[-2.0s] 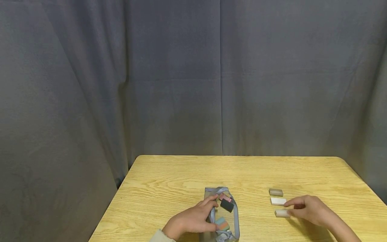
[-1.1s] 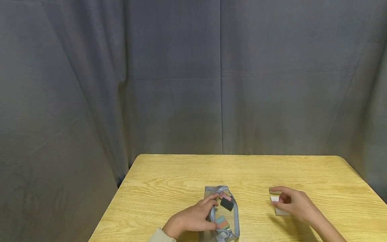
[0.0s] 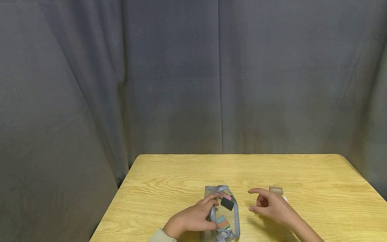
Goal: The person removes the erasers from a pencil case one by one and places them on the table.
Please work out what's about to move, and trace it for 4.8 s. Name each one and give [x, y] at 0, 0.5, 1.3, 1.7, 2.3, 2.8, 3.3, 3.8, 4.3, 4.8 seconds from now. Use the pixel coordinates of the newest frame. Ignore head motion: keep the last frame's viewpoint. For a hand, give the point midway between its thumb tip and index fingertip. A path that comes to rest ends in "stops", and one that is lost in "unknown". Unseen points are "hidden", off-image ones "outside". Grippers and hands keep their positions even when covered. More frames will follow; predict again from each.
black eraser: [227, 204] [227, 204] [227, 204] [227, 204] [227, 204] [227, 204] [228, 205] [228, 206] [230, 206] [236, 206]
right hand: [246, 195] [239, 198] [231, 202] [230, 203] [228, 204] [229, 203] [230, 203] [230, 203] [232, 202] [237, 202]

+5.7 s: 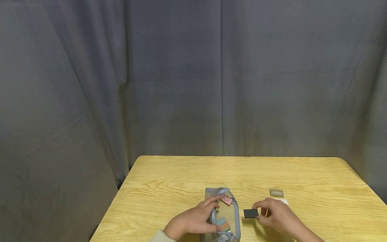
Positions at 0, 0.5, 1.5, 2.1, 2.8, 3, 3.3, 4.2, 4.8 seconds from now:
black eraser: [251, 213] [260, 217] [277, 226] [284, 230] [287, 229] stops
right hand: [252, 209] [260, 213] [276, 220] [282, 224] [285, 223] [285, 223] [284, 223] [284, 222] [281, 218]

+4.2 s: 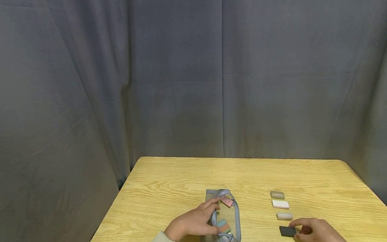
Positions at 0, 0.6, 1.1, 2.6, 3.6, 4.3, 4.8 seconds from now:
right hand: [284, 224] [282, 220] [274, 214] [253, 206] [243, 203] [237, 201] [233, 201]

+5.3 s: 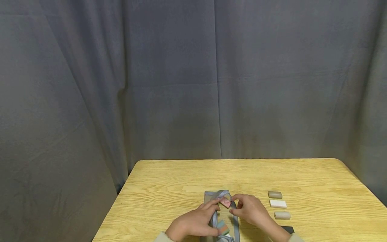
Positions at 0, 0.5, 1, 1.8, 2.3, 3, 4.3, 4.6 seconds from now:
pink eraser: [225, 202] [225, 202] [226, 203] [227, 203] [226, 204] [230, 207] [251, 206] [257, 204]
right hand: [229, 202] [227, 203] [228, 201] [228, 201] [229, 201] [234, 204] [253, 203] [259, 201]

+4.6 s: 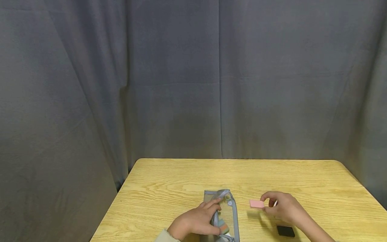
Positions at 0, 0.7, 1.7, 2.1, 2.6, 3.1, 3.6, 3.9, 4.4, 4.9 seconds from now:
pink eraser: [257, 204] [270, 200] [283, 195] [287, 194] [289, 193] [292, 193] [293, 195] stops
right hand: [259, 201] [270, 197] [283, 192] [286, 191] [288, 190] [291, 190] stops

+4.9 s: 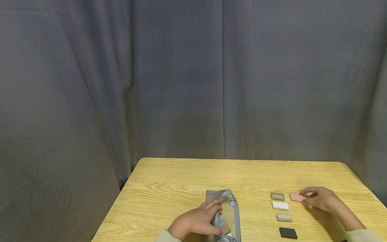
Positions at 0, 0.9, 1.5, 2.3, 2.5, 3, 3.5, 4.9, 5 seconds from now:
right hand: [294, 194] [285, 185] [274, 185] [259, 190] [256, 192] [250, 195] [245, 197] [232, 205] [232, 206]

